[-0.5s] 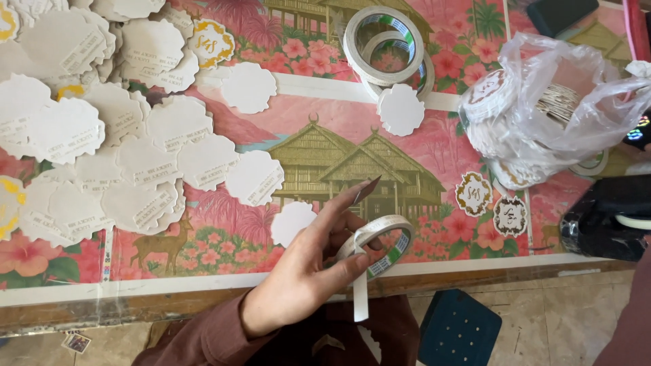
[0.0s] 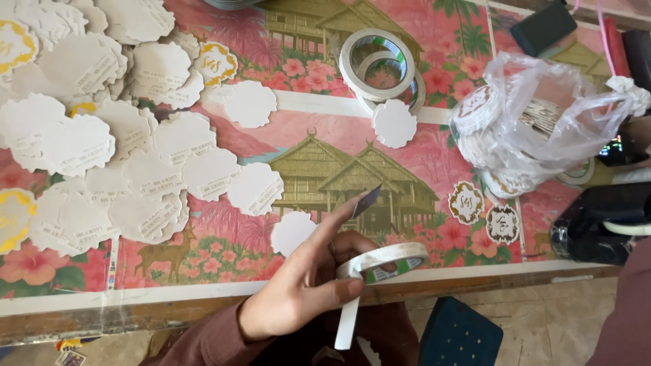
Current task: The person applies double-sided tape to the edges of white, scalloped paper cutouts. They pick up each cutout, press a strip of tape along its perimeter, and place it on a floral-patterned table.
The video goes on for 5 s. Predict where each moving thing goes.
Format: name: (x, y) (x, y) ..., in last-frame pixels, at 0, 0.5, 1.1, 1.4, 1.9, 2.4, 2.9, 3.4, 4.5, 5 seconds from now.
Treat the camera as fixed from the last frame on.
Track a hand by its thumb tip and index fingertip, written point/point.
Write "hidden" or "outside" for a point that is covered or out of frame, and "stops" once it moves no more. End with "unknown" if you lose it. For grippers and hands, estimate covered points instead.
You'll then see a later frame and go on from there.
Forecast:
roll of white double-sided tape: (384, 264) (379, 247) (415, 343) (453, 351) outside outside outside (485, 345) (444, 307) (439, 309)
small metal cutter blade: (366, 200) (341, 202) (413, 353) (415, 348) (351, 297) (361, 312) (377, 295) (315, 276) (333, 218) (363, 267)
white scalloped paper cutout: (294, 233) (294, 233) (294, 233) (294, 233) (294, 233) (294, 233) (294, 233) (320, 308) (359, 280) (366, 270)
left hand: (362, 280)/(362, 197) (360, 300)/(338, 200) outside/(405, 347) (356, 339)/(392, 336) (341, 356)/(351, 295) (355, 356)/(357, 304) (330, 301)/(350, 289) (309, 321)/(296, 273) (349, 292)/(328, 215) (340, 289)/(353, 278)

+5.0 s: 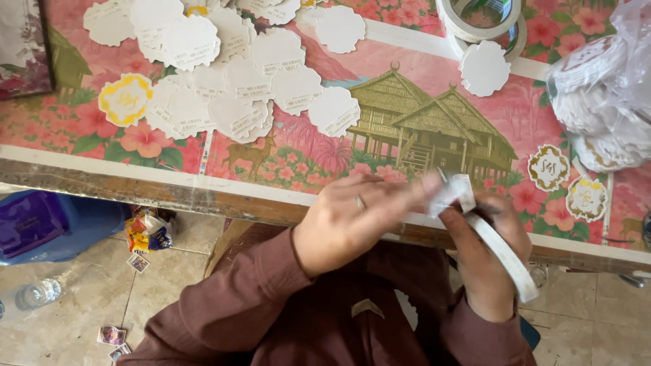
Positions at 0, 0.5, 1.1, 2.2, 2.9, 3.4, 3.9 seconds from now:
roll of white double-sided tape: (501, 256) (525, 278) (507, 292) (495, 245) (515, 267) (566, 327) outside
small metal cutter blade: (439, 185) (430, 198) (435, 199) (385, 209) (404, 218) (407, 254) hidden
white scalloped paper cutout: (432, 203) (403, 191) (400, 194) (390, 196) (395, 195) (379, 224) hidden
left hand: (408, 208)/(429, 190) (403, 223)/(428, 189) (430, 247)/(435, 190) (352, 226)/(376, 204) (417, 259)/(405, 208) (370, 245)/(395, 242) (299, 141)/(270, 124)
right hand: (446, 209)/(459, 199) (476, 224)/(468, 222) (455, 232)/(451, 216) (422, 210)/(421, 216) (460, 212)/(464, 205) (536, 280)/(544, 261) (434, 323)/(423, 316)

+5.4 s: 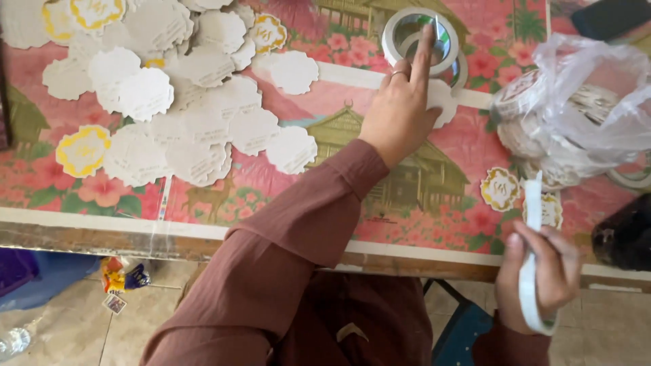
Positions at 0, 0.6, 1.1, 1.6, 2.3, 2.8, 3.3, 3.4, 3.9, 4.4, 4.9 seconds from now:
roll of white double-sided tape: (534, 280) (553, 309) (601, 324) (517, 273) (488, 279) (478, 269) (471, 267) (468, 268) (482, 266) (486, 285) (481, 274)
small metal cutter blade: (433, 30) (410, 181) (537, 110) (414, 177) (417, 163) (431, 159) (435, 159) (443, 156) (424, 115) (412, 222) (370, 217)
plain white scalloped paper cutout: (439, 103) (513, 210) (477, 165) (447, 126) stops
gold-monogram scalloped cutout: hidden (382, 201) (387, 211) (387, 205) (383, 201) (390, 209) (377, 212) (381, 200) (403, 131) stops
white-backed gold scalloped cutout: hidden hidden hidden hidden hidden hidden hidden (384, 214) (412, 198) (384, 220) (356, 218)
left hand: (426, 107)/(425, 26) (338, 207)/(404, 173) (465, 153)/(536, 121) (374, 218)/(421, 173) (364, 216)/(409, 157) (371, 188)/(429, 148) (367, 189)/(435, 150) (376, 196)/(439, 153) (406, 187)/(418, 111) (363, 211)/(395, 201) (332, 237)/(358, 210)
right hand: (518, 234)/(521, 226) (514, 241)/(515, 227) (567, 254)/(565, 242) (485, 216)/(485, 205) (443, 226)/(443, 216) (437, 215)/(433, 208) (426, 218)/(423, 206) (416, 225)/(415, 206) (427, 218)/(432, 224) (441, 229)/(446, 217) (414, 238)/(411, 206)

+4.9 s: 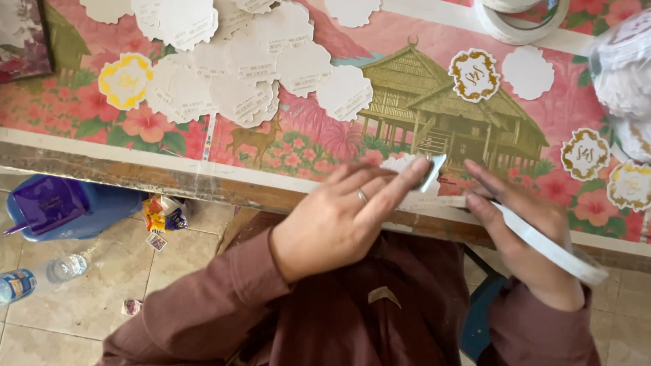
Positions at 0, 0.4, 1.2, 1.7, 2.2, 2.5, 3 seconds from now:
roll of white double-sided tape: (551, 247) (531, 224) (573, 314) (554, 292) (543, 287) (533, 276) (501, 257)
small metal cutter blade: (432, 172) (431, 204) (445, 161) (470, 176) (481, 181) (415, 78) (289, 40)
white-backed gold scalloped cutout: (409, 175) (408, 179) (411, 178) (393, 174) (396, 174) (390, 182) (390, 182)
left hand: (383, 192)/(421, 162) (386, 215)/(421, 193) (426, 219)/(443, 153) (418, 189)/(462, 174) (399, 174)/(461, 173) (354, 126)/(387, 88) (257, 86)/(278, 34)
right hand: (472, 201)/(472, 166) (449, 191)/(447, 155) (534, 245)/(548, 235) (503, 222)/(511, 217) (488, 218)/(492, 211) (479, 211)/(486, 208) (456, 195)/(458, 186)

